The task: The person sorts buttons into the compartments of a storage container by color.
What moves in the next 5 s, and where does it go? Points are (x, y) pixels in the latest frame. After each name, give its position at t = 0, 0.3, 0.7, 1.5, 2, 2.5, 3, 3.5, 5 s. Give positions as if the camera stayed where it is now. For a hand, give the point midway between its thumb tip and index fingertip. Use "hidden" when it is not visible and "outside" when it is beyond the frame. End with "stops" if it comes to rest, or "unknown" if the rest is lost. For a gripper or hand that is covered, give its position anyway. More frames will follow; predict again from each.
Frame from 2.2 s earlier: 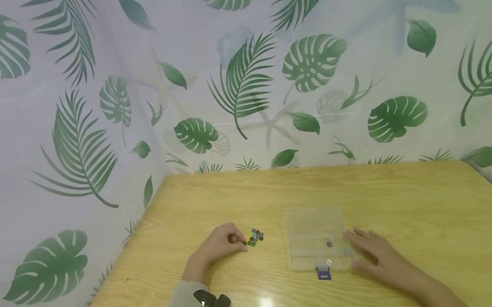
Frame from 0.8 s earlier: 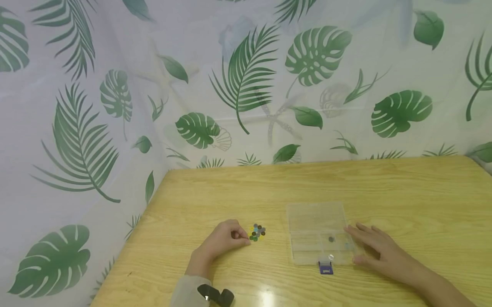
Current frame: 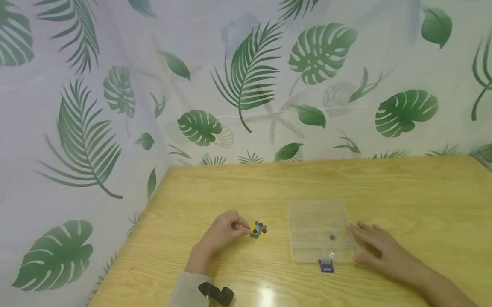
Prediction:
dark brown button: (251, 230) (258, 228) (280, 223) (306, 231) (308, 238) stops
green button: (257, 236) (257, 236) (257, 236) (257, 236) (257, 236) (257, 236) (257, 235) (257, 236) (285, 234)
left hand: (258, 225) (264, 225) (285, 220) (308, 226) (280, 217) (263, 225) (264, 229) (265, 230) (289, 230)

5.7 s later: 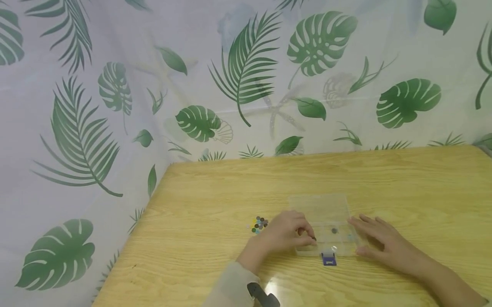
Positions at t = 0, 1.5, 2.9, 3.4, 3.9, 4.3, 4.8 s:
white button: hidden (249, 227) (251, 229) (250, 229) (250, 222) (257, 218) (283, 225)
left hand: (315, 233) (254, 215) (256, 222) (256, 222) (258, 218) (264, 214) (286, 220)

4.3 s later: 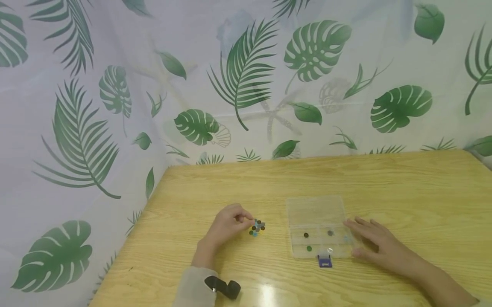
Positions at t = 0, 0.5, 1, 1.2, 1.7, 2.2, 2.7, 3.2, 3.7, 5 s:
white button: (254, 220) (279, 227) (311, 229) (323, 230) (335, 242) (331, 247) stops
left hand: (261, 216) (282, 222) (310, 223) (322, 225) (333, 233) (321, 230) (292, 224) (266, 223) (262, 227) (264, 228)

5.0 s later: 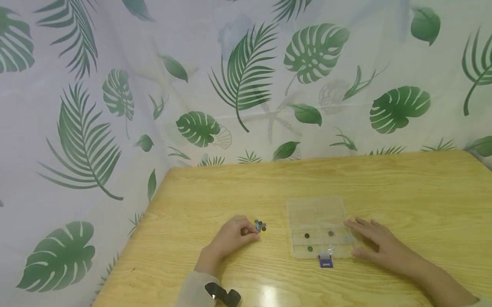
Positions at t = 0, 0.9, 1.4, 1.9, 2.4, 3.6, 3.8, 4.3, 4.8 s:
light blue button: (258, 234) (299, 225) (338, 227) (343, 232) (341, 240) stops
left hand: (266, 229) (301, 220) (335, 222) (341, 224) (328, 223) (258, 221) (259, 223) (261, 227) (261, 229)

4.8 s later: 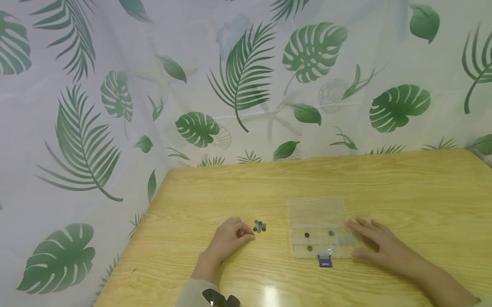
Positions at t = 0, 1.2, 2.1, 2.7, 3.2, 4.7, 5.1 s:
green button: (253, 235) (268, 235) (298, 240) (301, 250) stops
left hand: (261, 229) (274, 230) (301, 234) (302, 235) (287, 227) (259, 225) (260, 225)

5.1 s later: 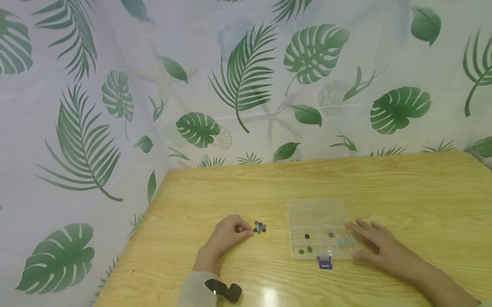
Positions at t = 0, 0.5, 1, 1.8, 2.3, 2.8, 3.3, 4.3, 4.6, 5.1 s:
yellow button: (252, 229) (252, 229) (252, 227) (260, 226) (285, 229) (311, 233) (337, 239) (345, 251) stops
left hand: (260, 226) (259, 225) (259, 222) (267, 223) (289, 224) (313, 227) (335, 231) (340, 236) (327, 232) (300, 228)

